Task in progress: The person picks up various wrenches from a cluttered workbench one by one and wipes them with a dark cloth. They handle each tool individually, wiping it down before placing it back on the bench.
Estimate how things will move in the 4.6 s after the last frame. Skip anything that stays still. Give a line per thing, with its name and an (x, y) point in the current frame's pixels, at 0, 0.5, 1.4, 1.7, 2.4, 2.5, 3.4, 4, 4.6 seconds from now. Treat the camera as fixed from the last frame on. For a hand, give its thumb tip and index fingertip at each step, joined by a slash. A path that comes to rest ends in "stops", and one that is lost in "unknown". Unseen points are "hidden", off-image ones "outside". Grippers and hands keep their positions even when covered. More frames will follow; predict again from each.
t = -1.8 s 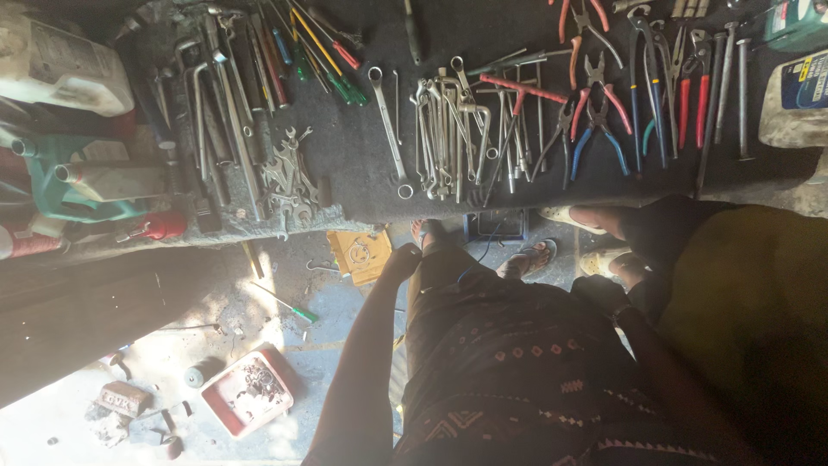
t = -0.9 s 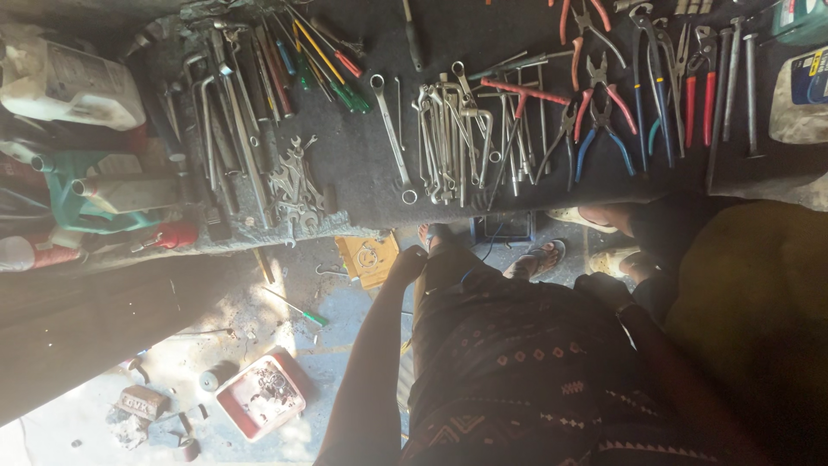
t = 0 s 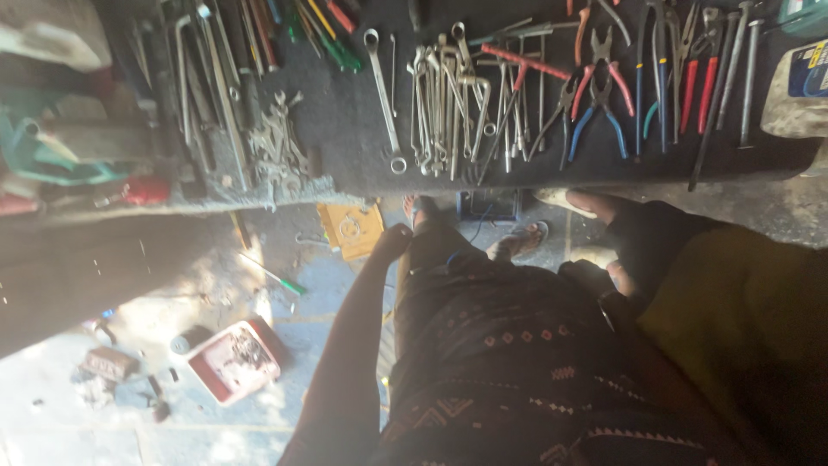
large silver ring wrench: (384, 101) (380, 108) (461, 137) (482, 99) (416, 215) (401, 219) (421, 192) (506, 223) (491, 191)
dark cloth: (580, 274) (572, 282) (484, 79) (447, 157) (510, 256) (527, 250) (584, 215) (482, 201) (595, 148)
left hand: (413, 233)/(411, 229) (408, 167)/(391, 165) (424, 229)/(424, 215) (459, 243)/(445, 224) (377, 193)/(401, 202) (360, 195)/(383, 205) (358, 179)/(379, 183) (501, 221)/(531, 243) (472, 248)/(476, 259)
right hand: (558, 277)/(559, 277) (552, 283)/(553, 278) (463, 55)/(471, 64) (431, 167)/(437, 153) (500, 258)/(498, 240) (531, 241)/(512, 229) (537, 239)/(536, 192) (530, 206)/(522, 164) (551, 150)/(542, 148)

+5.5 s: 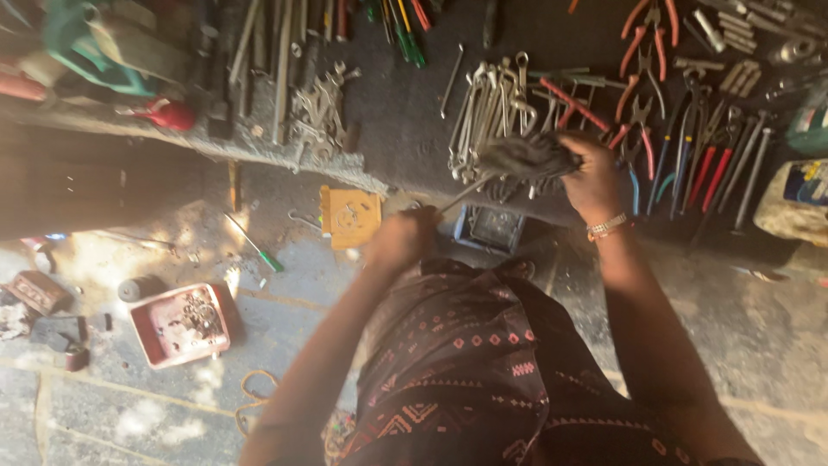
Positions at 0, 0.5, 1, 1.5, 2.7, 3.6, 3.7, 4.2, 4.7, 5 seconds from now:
large silver ring wrench: (462, 195) (410, 223) (470, 196) (467, 196) (407, 88) stops
small thin ring wrench: (452, 80) (452, 80) (452, 80) (452, 80) (459, 87) (532, 154) (534, 154) (537, 194) (491, 179) (482, 189)
dark cloth: (528, 158) (510, 215) (534, 150) (563, 146) (493, 236) (544, 115) (558, 130) (547, 158) (518, 221) (526, 215)
left hand: (436, 223)/(431, 224) (399, 232)/(395, 233) (454, 223)/(451, 227) (435, 215)/(433, 221) (446, 117)/(443, 116) (495, 185)/(500, 174) (483, 189)/(489, 178) (512, 219)/(520, 191) (495, 178)/(485, 172) (495, 189)/(490, 184)
right hand: (540, 152)/(539, 138) (506, 215)/(491, 203) (537, 165)/(530, 143) (550, 159)/(545, 161) (515, 238)/(498, 230) (570, 105)/(560, 117) (565, 132)/(561, 134) (549, 178)/(560, 156) (524, 233)/(515, 211) (514, 214)/(521, 202)

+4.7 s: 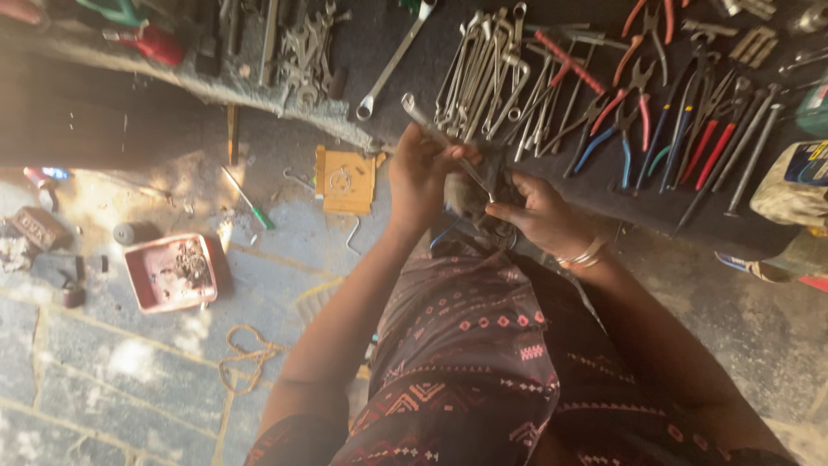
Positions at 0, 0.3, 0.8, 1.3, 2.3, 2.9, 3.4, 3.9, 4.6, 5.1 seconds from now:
small thin ring wrench: (446, 142) (438, 154) (448, 132) (450, 195) hidden (410, 76) stops
slim silver ring wrench: hidden hidden hidden hidden hidden (451, 97) (465, 68) (510, 95) (528, 161) (503, 131)
dark cloth: (481, 194) (495, 192) (480, 183) (478, 122) (526, 129) (533, 100) (521, 95) (624, 115) (608, 108) (584, 76)
left hand: (458, 146)/(449, 139) (455, 156)/(449, 151) (467, 151)/(453, 144) (453, 175)/(465, 160) (396, 93)/(394, 85) (449, 91)/(439, 104) (448, 88)/(444, 94) (482, 110)/(470, 141) (491, 162)/(468, 173) (524, 102)/(540, 112)
right hand: (486, 208)/(480, 184) (482, 189)/(493, 178) (467, 199)/(473, 187) (505, 159)/(495, 138) (560, 108)/(552, 98) (496, 85)/(537, 87) (545, 90)/(539, 79) (632, 113)/(629, 107) (624, 105)/(614, 84) (600, 76)/(575, 77)

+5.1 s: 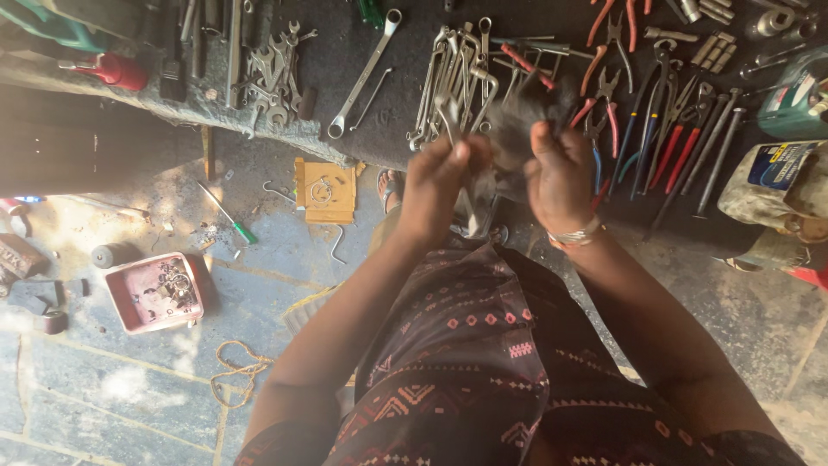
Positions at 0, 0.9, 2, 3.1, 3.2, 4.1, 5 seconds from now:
slim silver ring wrench: (461, 155) (406, 119) (443, 161) (377, 108) stops
medium silver ring wrench: hidden hidden hidden (440, 80) (439, 79) (486, 151) (552, 188)
dark cloth: (524, 123) (497, 185) (473, 200) (529, 191) (516, 178) (492, 190) (533, 270)
left hand: (470, 145)/(486, 156) (375, 95)/(364, 84) (433, 139)/(440, 145) (434, 107)/(433, 111) (433, 107)/(432, 110) (476, 211)/(460, 177) (559, 335)/(536, 306)
right hand: (538, 125)/(516, 122) (506, 180)/(495, 177) (471, 218)/(467, 209) (557, 228)/(553, 223) (537, 223)/(534, 218) (499, 196)/(512, 176) (509, 210)/(481, 196)

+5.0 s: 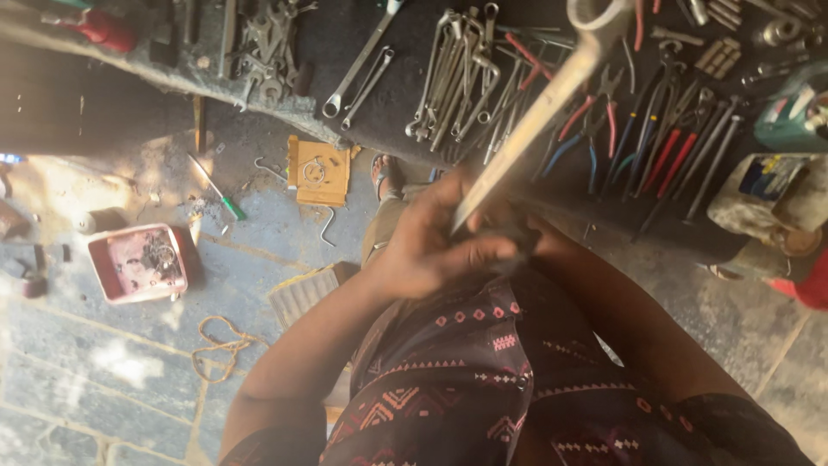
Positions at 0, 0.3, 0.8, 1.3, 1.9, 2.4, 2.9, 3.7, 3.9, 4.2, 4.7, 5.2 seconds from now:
medium silver ring wrench: (524, 136) (547, 172) (450, 228) (439, 155) (447, 167) (439, 182) (461, 163) (435, 133) (407, 121) (378, 145) (357, 148) (379, 140)
dark cloth: (507, 239) (505, 266) (538, 84) (513, 147) (500, 151) (498, 179) (489, 176) (475, 164) (447, 171) (455, 195) (478, 171) (470, 188)
left hand: (510, 254)/(488, 225) (481, 319)/(433, 284) (428, 265)/(426, 247) (419, 200)/(407, 189) (411, 196)/(406, 187) (420, 186)/(421, 163) (442, 173)/(437, 172) (444, 127)/(467, 119) (414, 114)/(436, 108) (353, 114)/(373, 125) (310, 114)/(337, 131) (343, 115)/(368, 136)
right hand: (486, 175)/(460, 162) (480, 172)/(451, 168) (606, 58)/(561, 46) (518, 132)/(514, 101) (518, 129)/(514, 125) (509, 188)/(494, 150) (506, 145)/(506, 133) (461, 165)/(445, 140) (442, 172)/(444, 179) (451, 191)/(453, 199) (482, 194)/(467, 164) (487, 196)/(476, 180)

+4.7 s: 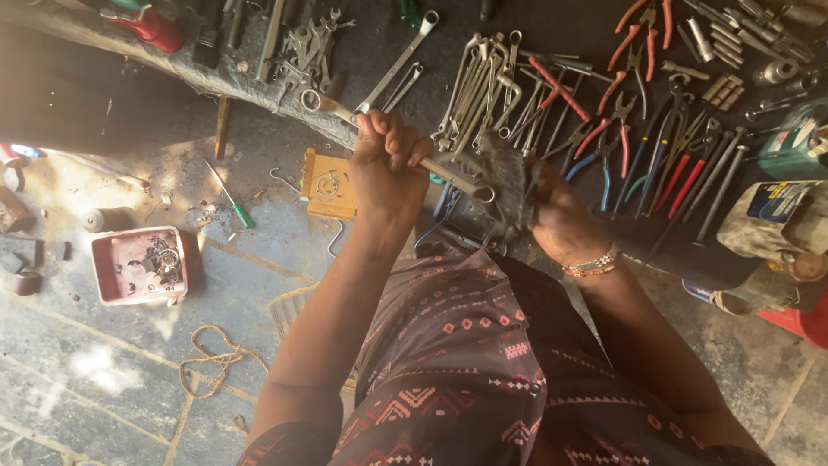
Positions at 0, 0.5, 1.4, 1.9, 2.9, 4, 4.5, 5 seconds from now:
medium silver ring wrench: (397, 146) (421, 140) (408, 146) (428, 106) (410, 99) stops
long offset ring wrench: hidden hidden hidden hidden (453, 109) (571, 177) (553, 90) (513, 134)
dark cloth: (507, 179) (497, 195) (457, 228) (447, 186) (551, 259) (694, 82) (511, 153) (533, 160)
left hand: (355, 112)/(379, 129) (388, 114)/(410, 135) (384, 110)/(397, 138) (445, 151)/(445, 142) (450, 136)/(441, 142) (490, 228)/(483, 218) (514, 175)/(507, 175) (539, 124)/(538, 108)
right hand: (510, 201)/(497, 172) (514, 203)/(503, 188) (489, 193)/(481, 185) (445, 159)/(452, 161) (581, 276)/(576, 284) (660, 94)/(677, 81) (533, 148)/(528, 149) (503, 155)/(504, 161)

